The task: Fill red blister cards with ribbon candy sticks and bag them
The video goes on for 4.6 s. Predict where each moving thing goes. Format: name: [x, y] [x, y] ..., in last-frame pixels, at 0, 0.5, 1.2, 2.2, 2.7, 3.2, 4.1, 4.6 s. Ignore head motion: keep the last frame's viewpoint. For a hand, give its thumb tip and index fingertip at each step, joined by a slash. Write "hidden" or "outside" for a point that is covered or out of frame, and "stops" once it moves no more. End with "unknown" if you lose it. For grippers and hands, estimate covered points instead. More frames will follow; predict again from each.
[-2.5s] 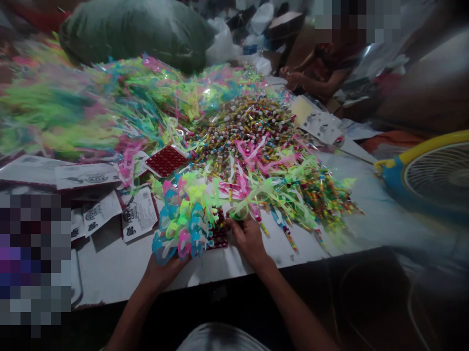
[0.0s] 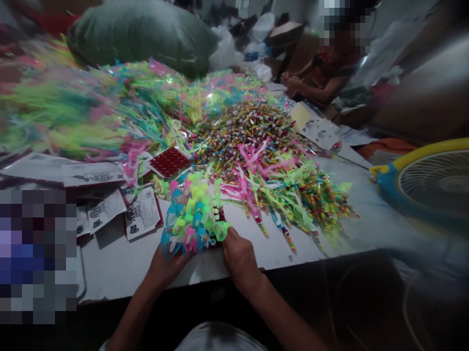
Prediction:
pink ribbon candy stick: [253, 208] [250, 205] [244, 217] [220, 234] hidden hidden hidden hidden
pink and white ribbon candy stick: hidden hidden hidden [244, 191] [246, 192] [253, 195] [215, 234] [217, 233]
right hand: [224, 237]/[217, 237] [252, 223]/[257, 223] [229, 239]/[226, 235] [254, 207]/[253, 203] [248, 203]/[254, 215] [248, 214]/[246, 214] [225, 215]/[218, 200] [225, 220]/[220, 199]

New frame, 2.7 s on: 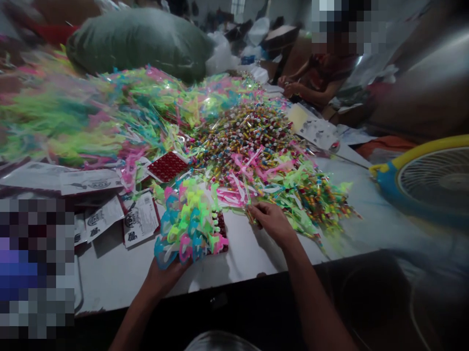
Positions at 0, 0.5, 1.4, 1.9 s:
pink and white ribbon candy stick: [246, 195] [253, 198] [216, 238] [217, 238]
right hand: [249, 206]/[254, 218] [248, 217]/[247, 217] [225, 219]/[218, 203] [225, 224]/[220, 202]

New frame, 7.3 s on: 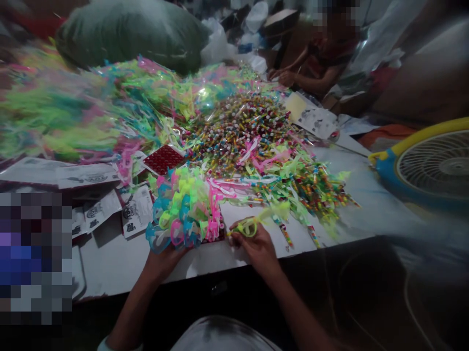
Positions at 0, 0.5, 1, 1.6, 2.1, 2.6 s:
red blister card with ribbon candy sticks: [187, 214] [188, 216] [189, 218] [179, 222] [177, 221] [171, 221]
yellow ribbon candy stick: [258, 220] [247, 216] [215, 242] [176, 250] [177, 251] hidden
right hand: [233, 230]/[236, 228] [229, 232]/[229, 233] [221, 245]/[221, 248] [241, 206]/[239, 204] [221, 219]/[210, 213] [223, 221]/[212, 211]

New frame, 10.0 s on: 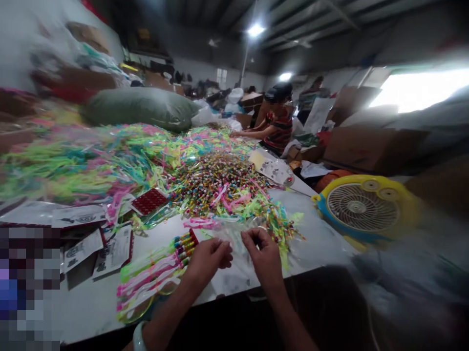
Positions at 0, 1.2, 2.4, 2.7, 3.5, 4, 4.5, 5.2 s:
red blister card with ribbon candy sticks: [158, 275] [158, 275] [158, 275] [158, 275] [157, 274] [165, 283] [168, 294] [168, 301]
clear plastic bag: [236, 249] [203, 206] [176, 225] [176, 214] [180, 224] [182, 230] [179, 242] [180, 244]
left hand: [232, 239]/[231, 252] [200, 207]/[188, 182] [160, 241]/[164, 252] [145, 226]/[153, 224] [158, 234]/[166, 238] [159, 251]/[157, 258] [155, 263]/[156, 263] [152, 276]/[154, 264]
right hand: [244, 233]/[247, 241] [219, 209]/[216, 208] [198, 227]/[203, 216] [203, 209]/[204, 200] [198, 240]/[202, 221] [201, 245]/[201, 250] [198, 250]/[197, 249] [193, 252]/[188, 256]

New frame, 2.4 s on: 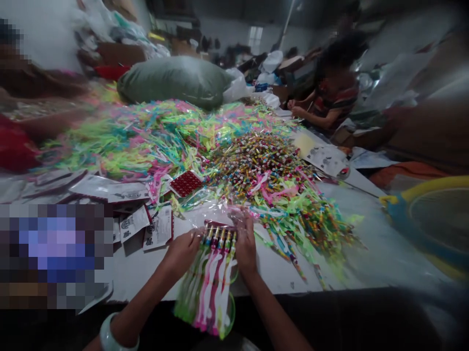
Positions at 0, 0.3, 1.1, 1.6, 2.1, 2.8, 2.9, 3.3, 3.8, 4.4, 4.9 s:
red blister card with ribbon candy sticks: [210, 275] [210, 275] [207, 271] [210, 276] [218, 293] [219, 302] [217, 302] [216, 303] [213, 306] [212, 308] [209, 302]
clear plastic bag: [216, 214] [216, 203] [218, 213] [218, 218] [217, 232] [219, 234] [218, 233] [219, 234] [215, 235] [211, 245] [209, 236]
left hand: [203, 231]/[206, 242] [186, 212]/[193, 210] [199, 222]/[205, 226] [198, 236]/[196, 242] [197, 250]/[197, 249] [195, 262]/[194, 249] [193, 260]/[193, 250] [190, 257]/[188, 249] [188, 259]/[191, 254] [178, 295]/[187, 291] [185, 271]/[187, 263]
right hand: [242, 221]/[244, 209] [247, 201]/[246, 191] [238, 234]/[243, 213] [240, 237]/[240, 242] [240, 245]/[236, 241] [238, 249]/[230, 250] [235, 250]/[226, 250] [231, 253]/[224, 247] [231, 257]/[225, 246] [237, 281]/[230, 280] [236, 264]/[231, 260]

